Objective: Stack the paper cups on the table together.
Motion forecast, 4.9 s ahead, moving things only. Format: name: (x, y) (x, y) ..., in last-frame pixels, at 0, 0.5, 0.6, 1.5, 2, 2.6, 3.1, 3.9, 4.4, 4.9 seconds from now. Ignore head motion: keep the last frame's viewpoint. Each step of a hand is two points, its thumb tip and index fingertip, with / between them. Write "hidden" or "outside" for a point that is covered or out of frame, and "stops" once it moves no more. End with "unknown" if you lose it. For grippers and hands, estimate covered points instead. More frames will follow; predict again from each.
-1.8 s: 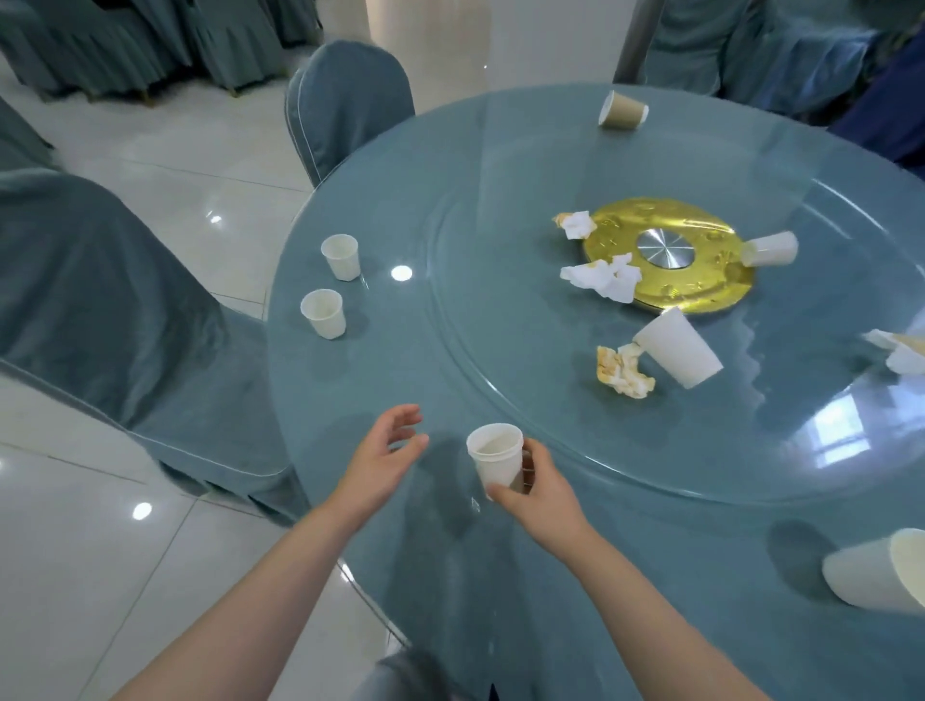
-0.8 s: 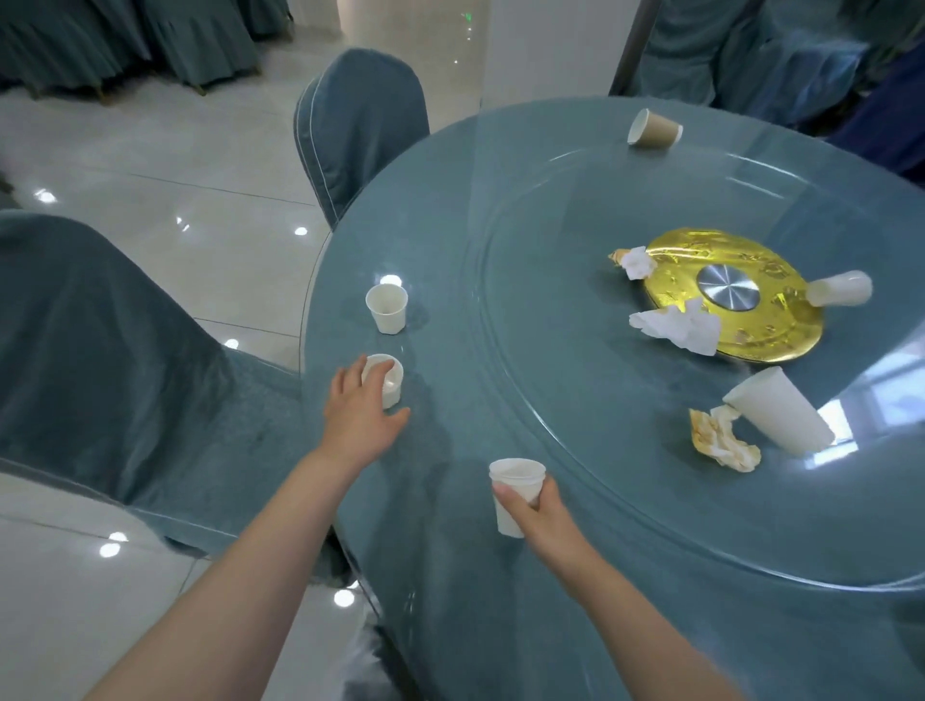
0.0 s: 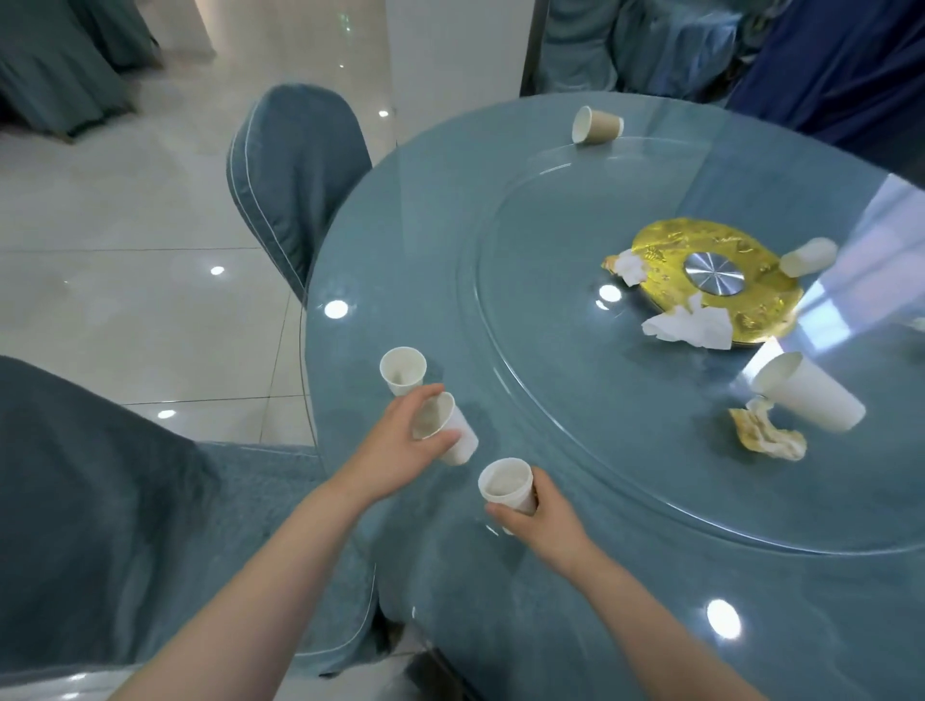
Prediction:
small white paper cup (stack): (507, 487) (488, 456) (489, 456) (519, 476) (574, 516) (739, 553) (837, 609) (809, 585) (797, 589) (797, 589)
small white paper cup: (447, 429) (479, 442) (477, 442) hidden hidden hidden hidden hidden hidden hidden
small white paper cup: (403, 370) (403, 370) (403, 370) (423, 380) (545, 456) (734, 534) (823, 595) hidden hidden hidden
left hand: (454, 430)/(445, 386) (493, 461)/(489, 409) (494, 465)/(483, 404) (427, 396)/(423, 364) (543, 440)/(548, 413) (722, 524)/(746, 497) (834, 610)/(851, 564) (817, 621)/(807, 549) (751, 529)/(776, 495) (826, 424)/(780, 369)
right hand: (488, 507)/(504, 478) (467, 478)/(464, 438) (468, 468)/(468, 438) (497, 496)/(514, 470) (555, 541)/(568, 511) (699, 553)/(709, 531) (806, 621)/(814, 574) (834, 620)/(844, 568) (851, 591)/(858, 551) outside

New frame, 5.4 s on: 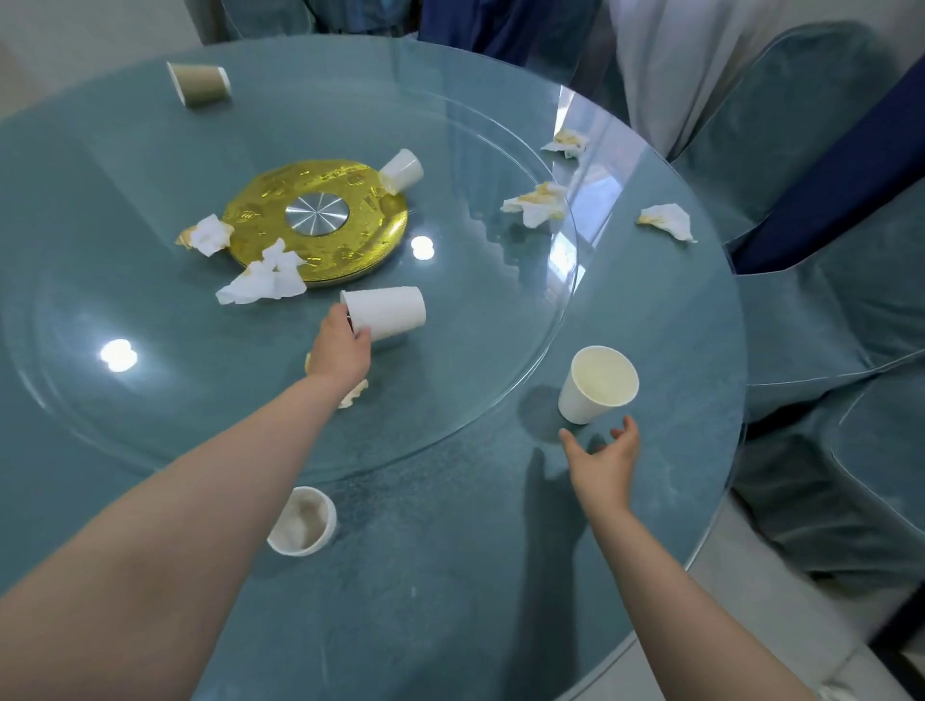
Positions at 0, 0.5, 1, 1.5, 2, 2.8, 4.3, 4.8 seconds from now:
large white paper cup: (384, 312) (426, 330) (506, 348) (470, 380) (465, 422) (473, 440) stops
large white printed paper cup: (597, 384) (582, 383) (538, 405) (495, 404) (466, 441) (471, 452) stops
crumpled orange-stained tissue: (351, 390) (351, 390) (351, 390) (351, 390) (351, 390) (338, 378) (353, 344) (363, 351)
crumpled white tissue: (264, 278) (264, 278) (264, 278) (264, 278) (264, 278) (264, 278) (247, 249) (247, 270)
left hand: (363, 327)/(351, 312) (405, 338)/(402, 340) (475, 349)/(480, 353) (491, 415)/(479, 400) (371, 393)/(367, 363) (291, 379)/(298, 353) (235, 269)/(219, 221) (230, 273)/(235, 258)
right hand: (561, 431)/(623, 420) (566, 410)/(606, 390) (537, 439)/(554, 389) (483, 431)/(499, 377) (460, 475)/(473, 416) (464, 363)/(457, 334) (350, 339)/(335, 312) (356, 349)/(353, 317)

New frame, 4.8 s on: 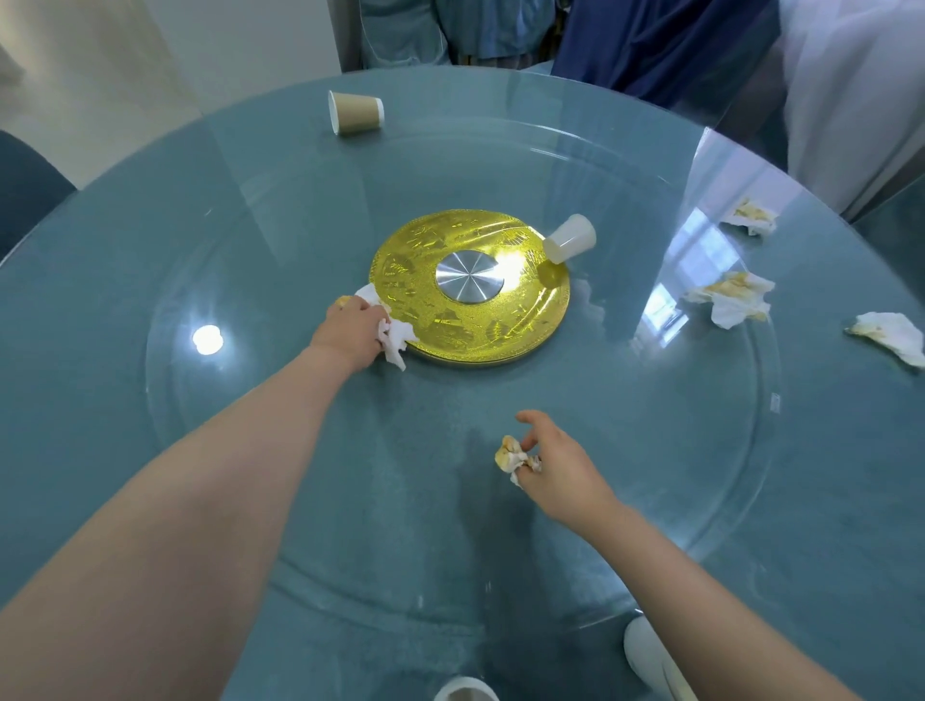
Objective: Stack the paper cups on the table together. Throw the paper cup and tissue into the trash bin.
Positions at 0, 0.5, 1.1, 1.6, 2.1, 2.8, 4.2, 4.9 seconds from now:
large white paper cup: (701, 664) (701, 664) (701, 664) (701, 664) outside outside hidden hidden
large white printed paper cup: (652, 658) (652, 658) (652, 658) (652, 658) outside outside hidden hidden
crumpled orange-stained tissue: (515, 458) (563, 491) (729, 550) (749, 641) outside outside hidden hidden
crumpled white tissue: (393, 337) (409, 431) (534, 501) (606, 594) (616, 671) outside hidden hidden
left hand: (376, 339)/(381, 319) (395, 428)/(397, 411) (542, 535)/(546, 545) (652, 676)/(673, 661) outside outside unknown
right hand: (519, 467)/(516, 422) (571, 498)/(568, 479) (757, 581)/(770, 584) (779, 680)/(782, 661) outside outside unknown

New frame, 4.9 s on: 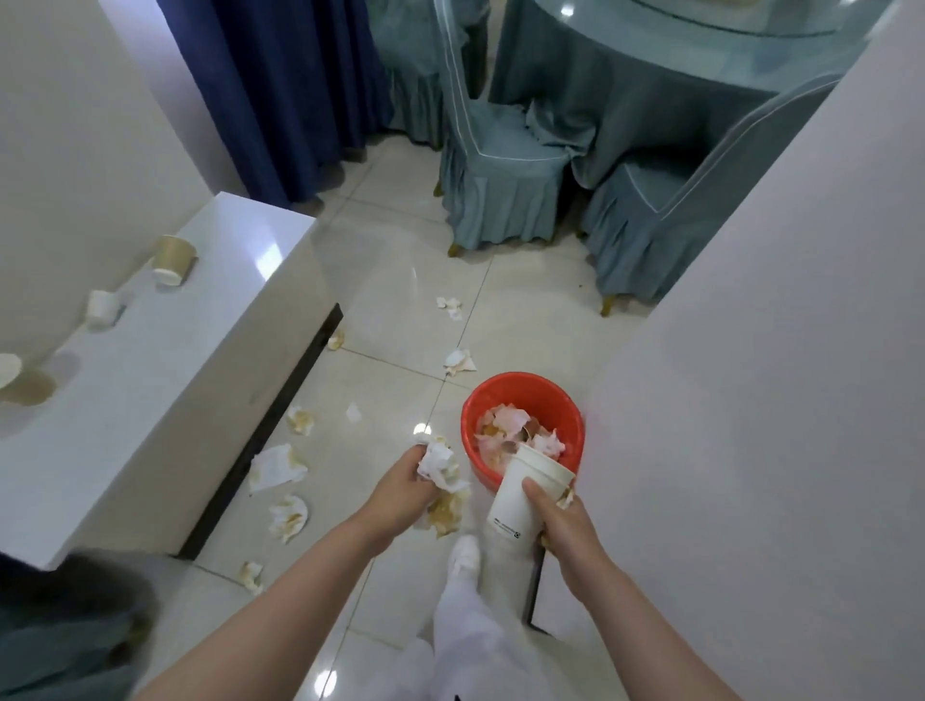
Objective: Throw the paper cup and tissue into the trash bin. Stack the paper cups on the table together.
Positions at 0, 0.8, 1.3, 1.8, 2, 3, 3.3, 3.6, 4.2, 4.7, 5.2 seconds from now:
large white paper cup: (543, 464) (562, 394) hidden hidden hidden hidden hidden hidden hidden hidden hidden
large white printed paper cup: (526, 497) (546, 453) (532, 437) (524, 463) (524, 463) (524, 463) (524, 463) (524, 463) hidden hidden hidden
crumpled orange-stained tissue: (568, 497) (577, 458) (552, 454) (548, 449) (548, 449) (548, 449) (548, 449) (548, 449) hidden hidden hidden
crumpled white tissue: (441, 474) (485, 415) (504, 430) (507, 426) (507, 426) (507, 426) (507, 426) (507, 426) hidden hidden hidden
left hand: (445, 482)/(453, 463) (495, 388)/(487, 372) (517, 402)/(506, 394) (513, 388)/(502, 383) (519, 377)/(512, 376) (501, 458)/(506, 471) (511, 573)/(519, 594) outside outside unknown
right hand: (523, 483)/(526, 475) (546, 405)/(569, 411) (540, 406)/(566, 420) (551, 401)/(561, 407) (558, 394)/(562, 399) (570, 522)/(568, 524) (577, 697)/(573, 687) outside unknown

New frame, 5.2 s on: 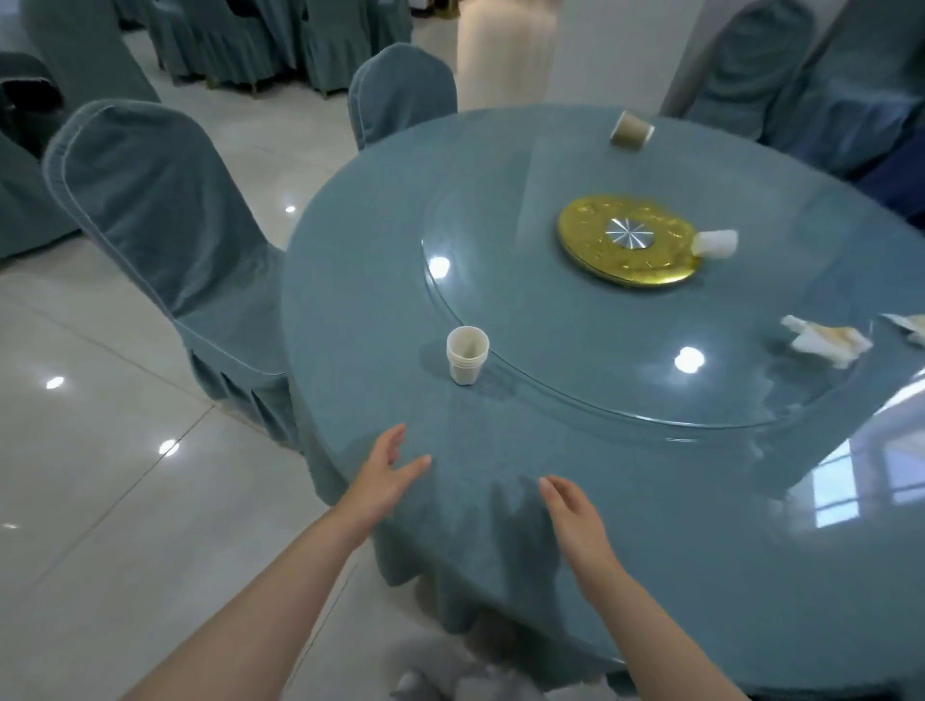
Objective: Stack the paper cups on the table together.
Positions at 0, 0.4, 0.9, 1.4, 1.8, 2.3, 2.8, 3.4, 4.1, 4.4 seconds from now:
small white paper cup (stack): (467, 354) (467, 354) (485, 357) (551, 404) (639, 415) (768, 407) (874, 393) (845, 380) (827, 360) (866, 349)
folded stained tissue: hidden outside outside outside outside outside outside (904, 395) (819, 379) hidden
large stained tissue: (827, 341) (827, 341) (827, 341) (827, 341) (827, 341) (827, 341) (827, 341) (827, 341) (810, 353) (844, 357)
left hand: (428, 456)/(403, 427) (490, 381)/(441, 344) (503, 375)/(474, 347) (568, 422)/(548, 389) (662, 432)/(640, 396) (792, 423)/(765, 387) (902, 404)/(864, 372) (870, 392)/(843, 361) (853, 368)/(823, 343) (892, 356)/(862, 333)
right hand: (541, 483)/(537, 484) (623, 442)/(637, 426) (669, 454)/(684, 413) (671, 458)/(674, 419) (733, 498)/(742, 464) (870, 504)/(877, 479) outside (922, 399)/(918, 396) (839, 369)/(821, 365) (873, 363)/(849, 341)

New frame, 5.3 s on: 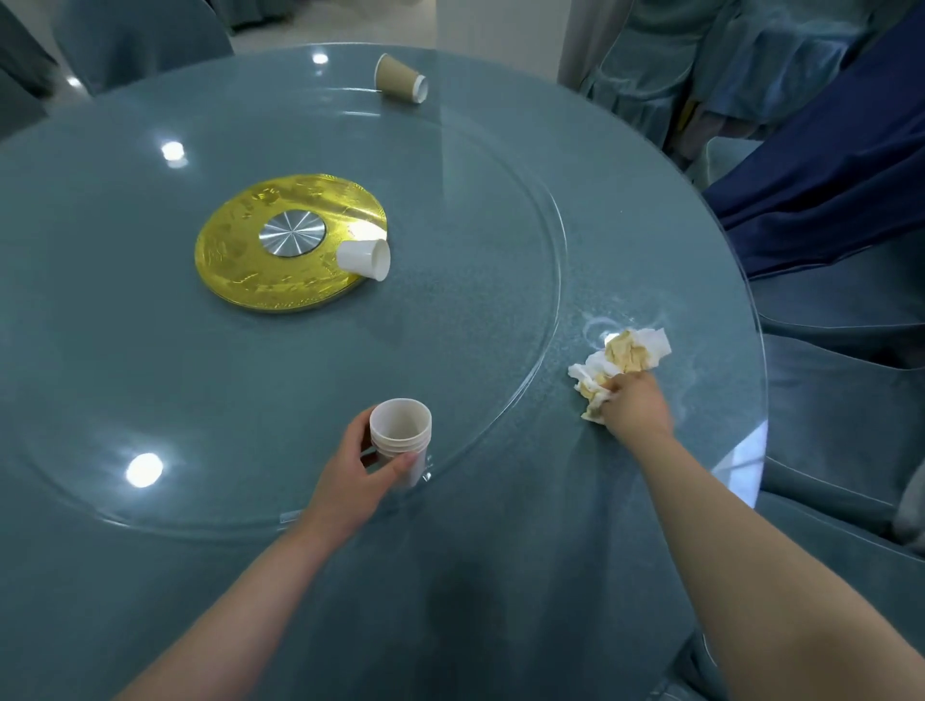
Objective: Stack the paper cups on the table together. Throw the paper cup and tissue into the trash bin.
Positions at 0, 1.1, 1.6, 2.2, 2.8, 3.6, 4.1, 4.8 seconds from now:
small white paper cup (stack): (400, 437) (191, 598) outside hidden hidden hidden hidden hidden
large stained tissue: (593, 384) (425, 511) outside outside hidden hidden hidden hidden
left hand: (417, 454)/(397, 412) (214, 620)/(187, 565) outside unknown
right hand: (610, 403)/(605, 392) (430, 536)/(429, 513) outside outside unknown

